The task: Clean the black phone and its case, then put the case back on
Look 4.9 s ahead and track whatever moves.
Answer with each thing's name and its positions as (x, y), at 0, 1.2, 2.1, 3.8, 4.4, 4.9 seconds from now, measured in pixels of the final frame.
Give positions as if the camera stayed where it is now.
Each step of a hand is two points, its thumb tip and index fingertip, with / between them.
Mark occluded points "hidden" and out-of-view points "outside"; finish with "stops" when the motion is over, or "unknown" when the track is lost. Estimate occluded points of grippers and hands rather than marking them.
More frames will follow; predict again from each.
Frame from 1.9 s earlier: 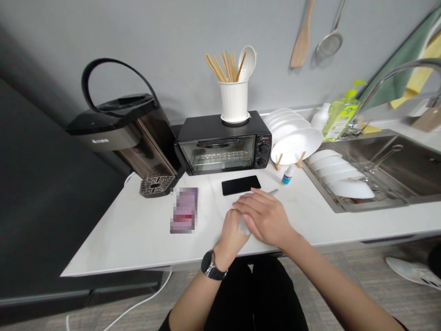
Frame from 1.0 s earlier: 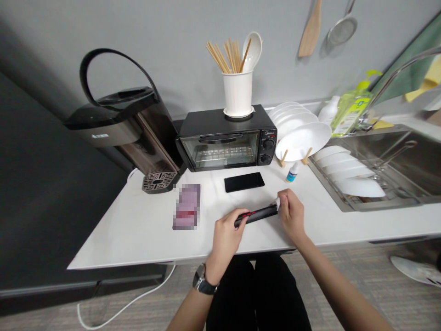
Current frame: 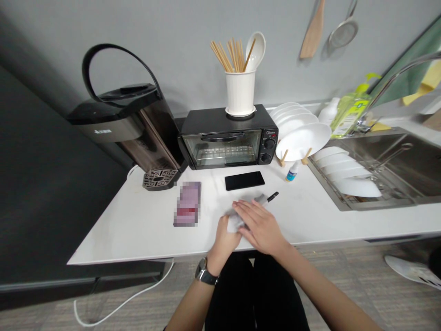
white cleaning wipe: (240, 219) (256, 206) (257, 203) (247, 202) (252, 201) (256, 201)
left hand: (239, 224)/(246, 224) (244, 217)/(249, 216) stops
right hand: (240, 224)/(235, 204) (254, 201)/(246, 193) (245, 209)/(238, 204) (240, 209)/(236, 204) (235, 218)/(232, 203) (246, 204)/(244, 205)

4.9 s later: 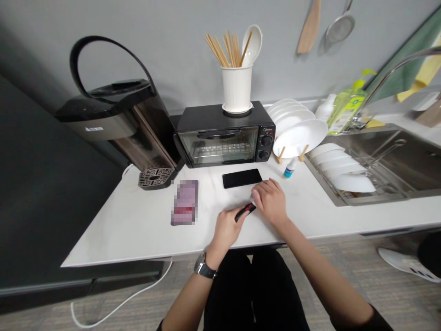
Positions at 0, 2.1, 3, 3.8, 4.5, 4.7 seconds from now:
dark gray phone with oval camera module: (251, 208) hidden (248, 216) (252, 219) (257, 214) (258, 216)
white cleaning wipe: (254, 198) hidden (255, 210) (257, 218) (251, 216) (252, 220)
right hand: (244, 201)/(242, 202) (248, 200)/(254, 209) (238, 238)/(244, 208) (238, 248)/(247, 216) (239, 246)/(240, 216) (246, 245)/(246, 217)

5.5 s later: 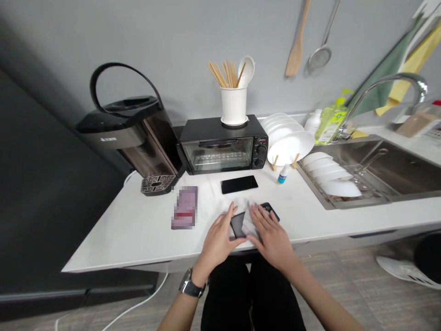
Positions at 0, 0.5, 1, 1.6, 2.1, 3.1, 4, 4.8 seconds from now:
white cleaning wipe: (251, 222) (254, 221) (244, 223) (255, 219) (243, 222) (264, 218) (245, 227) (263, 216)
right hand: (243, 243)/(243, 217) (245, 242)/(250, 214) (239, 247)/(246, 213) (245, 238)/(252, 208) (241, 247)/(250, 213) (253, 236)/(264, 206) (241, 249)/(244, 217) (250, 235)/(264, 206)

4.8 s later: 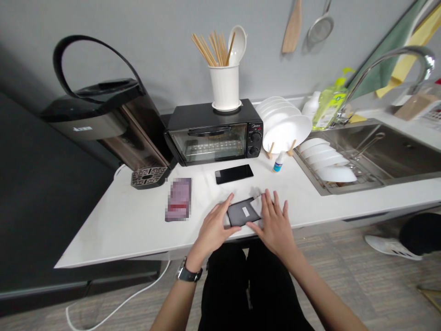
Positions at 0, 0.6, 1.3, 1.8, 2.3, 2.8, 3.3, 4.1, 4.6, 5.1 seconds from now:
dark gray phone with oval camera module: (247, 211) (249, 201) stops
black-screen phone with glossy gray back: (234, 174) (234, 174) (233, 176) (244, 212) (246, 207) stops
white cleaning wipe: (258, 205) (259, 198) (268, 191) (254, 192) (234, 213) (236, 212) (249, 204) (231, 216) stops
left hand: (238, 227)/(233, 194) (237, 210)/(237, 186) (226, 184)/(226, 182) (238, 215)/(235, 196) (235, 227)/(227, 197) stops
right hand: (245, 224)/(259, 196) (268, 208)/(264, 192) (277, 204)/(275, 189) (258, 197)/(252, 184) (240, 235)/(233, 213) (237, 240)/(235, 211) (244, 228)/(243, 204) (231, 246)/(228, 216) (231, 243)/(228, 211) (237, 239)/(231, 214)

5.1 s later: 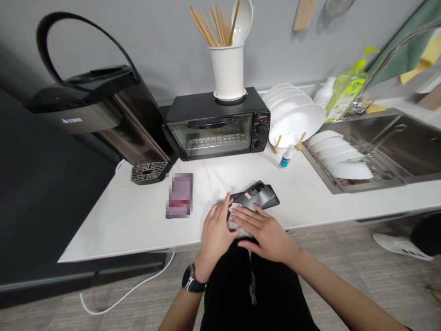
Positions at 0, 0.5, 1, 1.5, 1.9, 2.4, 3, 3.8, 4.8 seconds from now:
black-screen phone with glossy gray back: (251, 202) (248, 203) (246, 203) (249, 202) (248, 202) (251, 202) (250, 202) (241, 200) (241, 203)
white cleaning wipe: (235, 217) (256, 201) (257, 194) (238, 213) (261, 197) (235, 218) (239, 215) (264, 191) (242, 195)
left hand: (238, 222)/(229, 192) (240, 222)/(229, 191) (239, 222)/(230, 192) (240, 222)/(230, 191) (241, 222)/(230, 191) (238, 222)/(230, 192) (242, 223)/(230, 192) (233, 217)/(219, 187) (234, 213)/(235, 211)
right hand: (240, 238)/(234, 211) (249, 218)/(246, 195) (247, 217)/(245, 194) (240, 234)/(238, 200) (245, 223)/(247, 191) (242, 236)/(240, 199) (246, 229)/(244, 195) (263, 192)/(257, 181) (245, 204)/(237, 189)

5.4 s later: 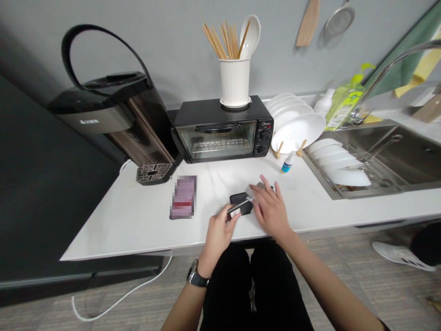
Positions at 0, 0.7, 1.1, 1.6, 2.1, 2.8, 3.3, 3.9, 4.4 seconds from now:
black-screen phone with glossy gray back: (244, 203) (248, 202) (245, 206) (251, 201) (251, 201) (245, 165) (260, 173) (248, 170) hidden
white cleaning wipe: (252, 196) (266, 186) (241, 198) (226, 210) (226, 213) (255, 156) (245, 199) (236, 186) (234, 181)
left hand: (238, 214)/(238, 213) (239, 213)/(238, 211) (237, 214)/(237, 211) (235, 215)/(236, 211) (234, 217)/(236, 215) (240, 173)/(241, 171) (254, 195)/(254, 177) (244, 186)/(246, 176) unknown
right hand: (255, 202)/(247, 191) (268, 194)/(260, 184) (251, 208)/(240, 193) (241, 214)/(229, 201) (237, 217)/(228, 204) (259, 163)/(250, 154) (245, 191)/(238, 196) (242, 180)/(230, 178) (241, 186)/(229, 183)

